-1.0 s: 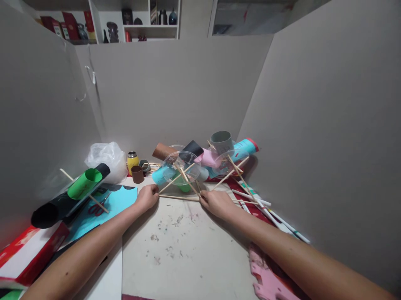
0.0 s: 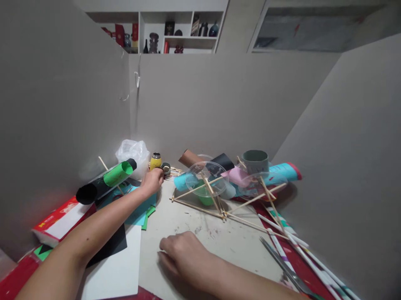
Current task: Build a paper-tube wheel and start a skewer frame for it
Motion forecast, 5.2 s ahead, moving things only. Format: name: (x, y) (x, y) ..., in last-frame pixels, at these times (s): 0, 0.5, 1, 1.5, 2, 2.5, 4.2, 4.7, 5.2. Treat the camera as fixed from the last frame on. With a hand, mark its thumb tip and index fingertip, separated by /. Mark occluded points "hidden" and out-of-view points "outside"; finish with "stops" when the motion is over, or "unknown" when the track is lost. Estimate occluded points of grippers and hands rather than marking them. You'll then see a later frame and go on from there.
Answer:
short grey paper tube: (166, 170) (166, 170) (166, 170) (166, 173) (168, 168) (171, 173) (144, 174) stops
right hand: (163, 254)/(168, 257) (139, 234)/(145, 241) (132, 242)/(141, 250) (132, 241)/(142, 248) (133, 240)/(142, 244) (132, 240)/(142, 243) (134, 244)/(137, 246) stops

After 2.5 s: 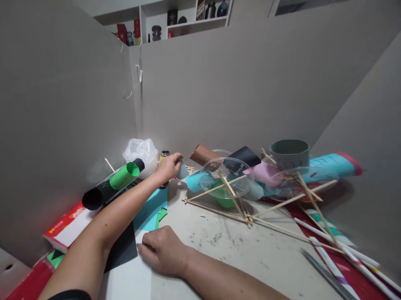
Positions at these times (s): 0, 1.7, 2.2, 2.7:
short grey paper tube: (182, 172) (154, 174) stops
left hand: (178, 162)/(182, 158) (185, 171)/(184, 167) (188, 170)/(187, 167) (191, 159)/(192, 158)

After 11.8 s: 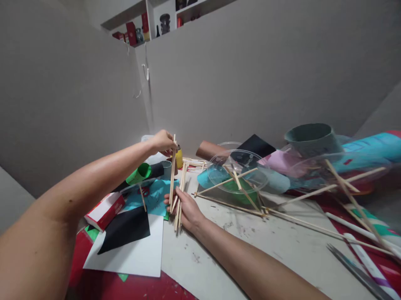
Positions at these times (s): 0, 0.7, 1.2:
bunch of wooden skewers: (180, 199) (182, 197) (183, 185)
left hand: (177, 148)/(177, 150) (180, 161)/(182, 163) (184, 131)/(189, 138)
right hand: (175, 187)/(173, 193) (178, 180)/(175, 189) (176, 184)/(178, 193)

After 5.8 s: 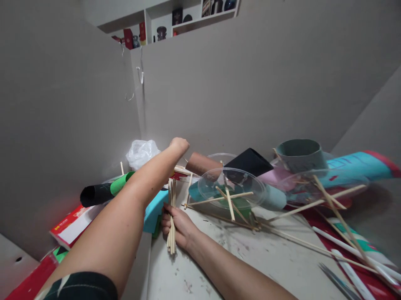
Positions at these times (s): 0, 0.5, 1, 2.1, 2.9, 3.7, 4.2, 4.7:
bunch of wooden skewers: (172, 217) (172, 215) (171, 214) (173, 211) (174, 208) (176, 206) (176, 208) (174, 209)
right hand: (164, 204)/(166, 210) (163, 202)/(165, 209) (162, 199)/(164, 208) (164, 196)/(166, 208) stops

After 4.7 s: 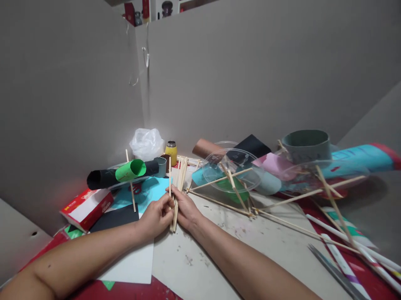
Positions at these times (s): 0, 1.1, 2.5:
bunch of wooden skewers: (177, 194) (181, 188) (173, 182)
left hand: (172, 211)/(172, 211) (178, 208)/(170, 204) (168, 196)/(172, 201)

